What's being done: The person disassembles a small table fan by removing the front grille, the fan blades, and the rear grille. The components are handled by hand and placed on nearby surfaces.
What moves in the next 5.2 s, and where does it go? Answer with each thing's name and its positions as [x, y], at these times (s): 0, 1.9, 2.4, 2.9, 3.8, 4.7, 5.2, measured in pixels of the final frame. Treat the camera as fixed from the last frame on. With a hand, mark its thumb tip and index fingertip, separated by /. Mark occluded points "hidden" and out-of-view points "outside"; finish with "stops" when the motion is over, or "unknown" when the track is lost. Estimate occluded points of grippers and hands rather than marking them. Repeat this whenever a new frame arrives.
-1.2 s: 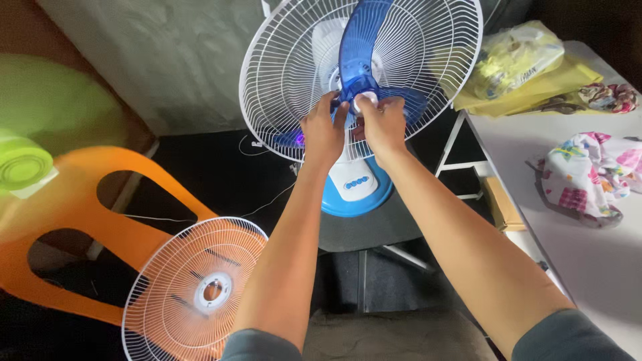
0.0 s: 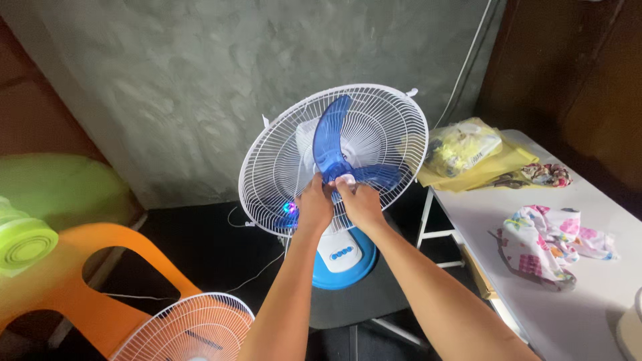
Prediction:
left hand: [331, 183]/[322, 174] [253, 279]/[302, 235] [249, 278]/[294, 233] [272, 234]/[310, 206] [318, 197]/[306, 181] [328, 169]/[326, 174] [327, 167]/[326, 169]
right hand: [337, 178]/[339, 189] outside/[628, 291] [549, 294]/[530, 278] [484, 253]/[465, 238] [341, 180]/[336, 185] [336, 180]/[345, 196] [334, 190]/[358, 186]

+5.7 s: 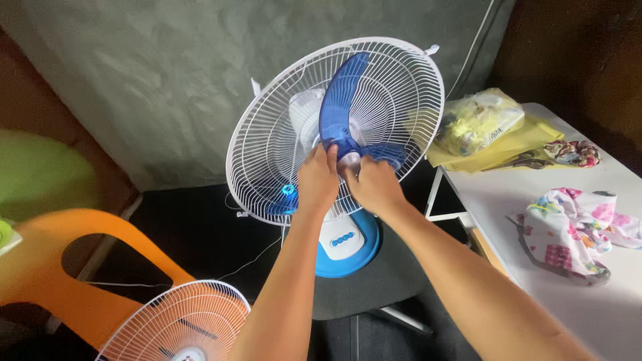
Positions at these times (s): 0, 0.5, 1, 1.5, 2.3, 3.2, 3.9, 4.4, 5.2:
right hand: [347, 171]/[365, 173] [367, 163]/[351, 193] [366, 161]/[354, 179] [343, 175]/[366, 153] [351, 187]/[346, 160] [363, 160]/[344, 177] [363, 158]/[335, 184] [364, 157]/[333, 186] [346, 181]/[356, 155]

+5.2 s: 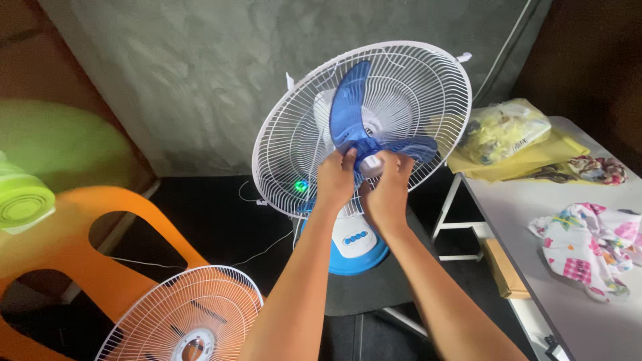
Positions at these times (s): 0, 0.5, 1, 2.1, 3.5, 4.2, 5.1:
left hand: [353, 151]/[352, 147] [356, 150]/[349, 160] [355, 150]/[351, 154] [352, 153]/[350, 149] [352, 152]/[350, 147] [349, 154]/[347, 151] [349, 153]/[346, 159]
right hand: [368, 181]/[380, 155] [370, 183]/[392, 159] [363, 179]/[379, 157] [362, 175]/[380, 160] [369, 163]/[371, 175] [369, 191]/[363, 194] [380, 164]/[369, 176]

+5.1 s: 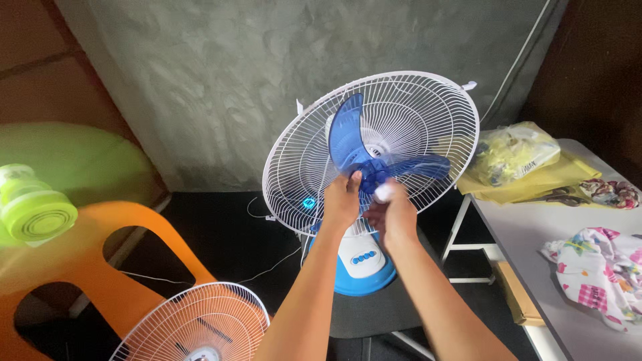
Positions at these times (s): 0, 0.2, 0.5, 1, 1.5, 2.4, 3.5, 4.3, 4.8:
white blade lock cap: [384, 192] [380, 204] [391, 228] [452, 321] outside outside [374, 338] [421, 274] [419, 281]
left hand: [360, 171]/[357, 176] [358, 172]/[356, 166] [358, 179]/[346, 171] [435, 339]/[425, 304] outside outside outside/[345, 333] [367, 306]/[370, 297] [380, 320]/[384, 311]
right hand: [390, 181]/[379, 193] [394, 194]/[368, 210] [407, 228]/[384, 223] [464, 349]/[449, 297] outside outside [378, 347]/[381, 324] [418, 284]/[426, 271] [427, 268]/[432, 264]

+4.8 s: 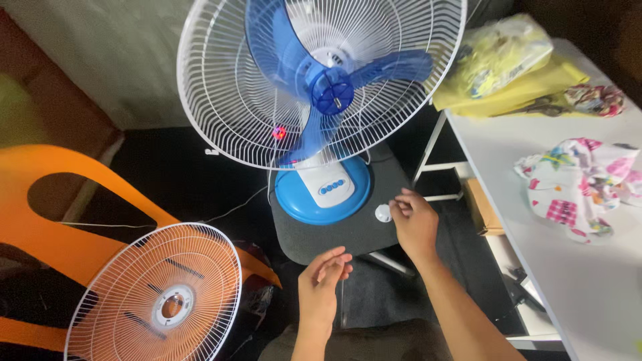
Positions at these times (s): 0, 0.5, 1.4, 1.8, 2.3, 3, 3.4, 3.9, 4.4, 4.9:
left hand: [338, 259]/[344, 249] [297, 145]/[292, 129] [292, 95]/[300, 82] [301, 86]/[306, 81] [307, 88]/[305, 82] [299, 78]/[300, 74] [289, 129]/[287, 119] [303, 112]/[301, 104] [299, 113]/[294, 107] [339, 108]/[338, 121]
right hand: [392, 202]/[397, 199] [342, 116]/[370, 83] [304, 113]/[332, 67] [311, 120]/[331, 71] [312, 110]/[346, 73] [313, 105]/[347, 88] [331, 90]/[340, 95] [342, 84]/[335, 89] [343, 86]/[335, 86] [337, 83]/[332, 99]

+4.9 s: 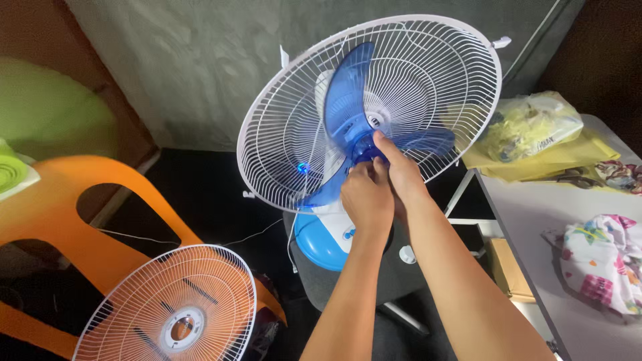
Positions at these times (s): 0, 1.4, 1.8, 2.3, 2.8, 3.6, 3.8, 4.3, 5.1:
left hand: [379, 160]/[375, 171] [372, 163]/[373, 174] [373, 161]/[370, 175] [384, 165]/[348, 143] [376, 165]/[351, 144] [373, 164]/[351, 147] [367, 164]/[356, 146] [364, 165]/[355, 147] [368, 169]/[379, 170]
right hand: [380, 138]/[371, 150] [364, 143]/[372, 149] [364, 140]/[371, 150] [371, 139]/[378, 147] [372, 139]/[379, 148] [374, 140]/[371, 144] [389, 156]/[399, 164] [379, 159]/[380, 169] [379, 157]/[378, 165]

